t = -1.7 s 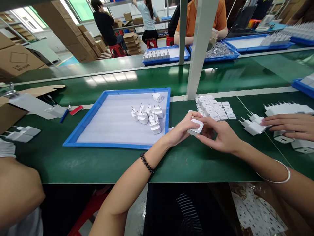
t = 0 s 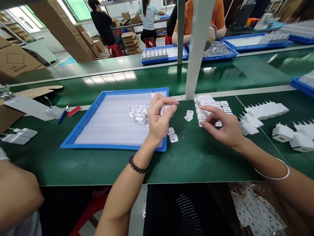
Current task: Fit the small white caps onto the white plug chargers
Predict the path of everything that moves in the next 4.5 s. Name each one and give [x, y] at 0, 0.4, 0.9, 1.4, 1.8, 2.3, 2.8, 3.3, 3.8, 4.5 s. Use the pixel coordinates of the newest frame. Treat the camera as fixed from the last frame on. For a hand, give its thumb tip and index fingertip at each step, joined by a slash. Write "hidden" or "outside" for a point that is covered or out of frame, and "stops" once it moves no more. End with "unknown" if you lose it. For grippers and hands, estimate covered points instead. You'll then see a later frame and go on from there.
white plug charger: [166, 109] [150, 114] [137, 118] [127, 121] stops
white plug charger: [249, 128] [249, 128] [249, 128] [247, 129] [219, 144] [200, 141] [200, 141] [201, 141] [188, 118] [194, 127]
small white cap: [188, 118] [188, 118] [188, 118] [188, 118] [191, 119] [194, 120] [197, 121] [208, 112] [208, 112] [201, 124]
left hand: [174, 104]/[176, 105] [126, 103]/[125, 111] [134, 99]/[135, 98] [179, 121]/[186, 114] [185, 125]/[186, 122] [184, 124]/[185, 124] [197, 123]/[198, 119] [202, 150]/[202, 139] [197, 118]/[193, 116] [204, 136]/[199, 122]
right hand: [203, 123]/[198, 110] [201, 118]/[200, 122] [208, 114]/[208, 117] [238, 125]/[246, 121] [212, 144]/[218, 139] [197, 132]/[200, 131] [198, 123]/[198, 122] [209, 110]/[210, 114] [206, 112]/[207, 115] [203, 123]/[194, 119]

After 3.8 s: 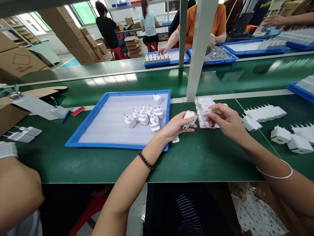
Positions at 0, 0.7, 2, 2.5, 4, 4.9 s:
white plug charger: [190, 119] [196, 127] [195, 128] [195, 129] [195, 132] [196, 130]
small white cap: [209, 113] [202, 124] [200, 128] [200, 129] [201, 133] [197, 130]
left hand: [198, 118]/[194, 117] [205, 135]/[200, 123] [205, 139]/[196, 125] [205, 140]/[196, 126] [205, 145]/[205, 130] [198, 143]/[206, 126]
right hand: [207, 113]/[208, 115] [204, 124]/[196, 119] [202, 128]/[193, 124] [202, 128]/[192, 123] [199, 132]/[197, 126] [197, 136]/[192, 124]

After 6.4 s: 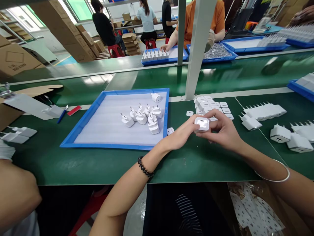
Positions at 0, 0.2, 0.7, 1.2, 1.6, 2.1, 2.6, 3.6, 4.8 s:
white plug charger: [202, 125] [200, 126] [203, 123] [199, 126] [199, 129] [200, 124] [199, 125] hidden [141, 127]
left hand: [201, 125]/[208, 123] [199, 119]/[210, 122] [205, 127]/[214, 112] [209, 129]/[208, 121] [206, 125]/[205, 128] [205, 128]/[208, 119] [199, 115]/[209, 119] [147, 112]/[135, 118] [171, 127]/[178, 126]
right hand: [197, 134]/[204, 124] [198, 134]/[203, 126] [199, 131]/[204, 121] [198, 133]/[200, 124] [199, 133]/[197, 127] [196, 131]/[201, 122] [194, 134]/[199, 123] [211, 120]/[209, 114] [233, 113]/[233, 111]

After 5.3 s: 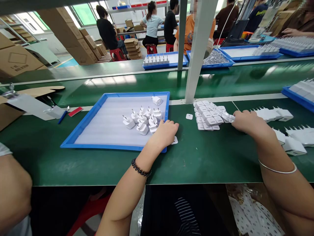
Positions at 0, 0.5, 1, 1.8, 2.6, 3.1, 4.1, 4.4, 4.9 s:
white plug charger: hidden [243, 132] [218, 135] [200, 142] [195, 141] [193, 134] [198, 125] [199, 128] [200, 129]
small white cap: hidden hidden hidden hidden [203, 121] [207, 117] [209, 123] [206, 127] [209, 128]
left hand: [169, 133]/[175, 130] [174, 129]/[179, 128] [167, 132]/[174, 131] [167, 133]/[171, 132] [189, 135]/[198, 126] [198, 143]/[196, 131] [206, 133]/[201, 120] [209, 137]/[204, 126] [212, 139]/[210, 125]
right hand: [237, 119]/[234, 121] [239, 129]/[235, 124] [215, 136]/[214, 130] [198, 144]/[194, 140] [199, 123]/[203, 122] [206, 116]/[209, 118] [212, 122]/[214, 123] [209, 125]/[211, 125] [212, 125]/[214, 125]

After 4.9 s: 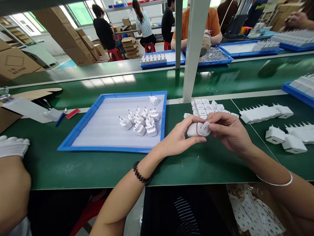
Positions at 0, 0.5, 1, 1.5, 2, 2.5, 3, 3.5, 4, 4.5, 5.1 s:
right hand: [207, 126]/[210, 125] [209, 122]/[213, 124] [206, 127]/[210, 129] [208, 127]/[211, 127] [205, 128]/[208, 126] [204, 127]/[206, 113] [205, 128]/[206, 115] [206, 128]/[208, 116] [205, 128]/[206, 116] [204, 129]/[204, 116] [203, 128]/[203, 117]

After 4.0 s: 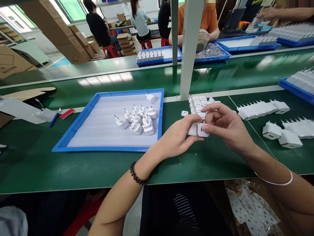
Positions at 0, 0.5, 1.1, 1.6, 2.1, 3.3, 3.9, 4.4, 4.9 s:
white plug charger: [196, 130] [196, 130] [194, 130] [193, 129] [193, 129] [190, 132] [185, 131] [189, 135] [191, 133]
small white cap: [203, 130] [202, 131] [201, 130] [199, 129] [199, 129] [192, 133] [187, 131] [190, 135] [193, 133]
left hand: [205, 139]/[203, 123] [205, 140]/[204, 125] [205, 139]/[201, 128] [204, 138]/[200, 125] [204, 139]/[199, 124] [205, 142]/[194, 120] [201, 129]/[195, 124] [204, 139]/[199, 130] [202, 140]/[197, 120]
right hand: [201, 126]/[202, 113] [201, 127]/[201, 113] [199, 126]/[200, 115] [198, 125]/[199, 115] [197, 125]/[199, 116] [202, 121]/[195, 119] [200, 118]/[192, 123] [200, 117]/[194, 124] [202, 114]/[193, 121]

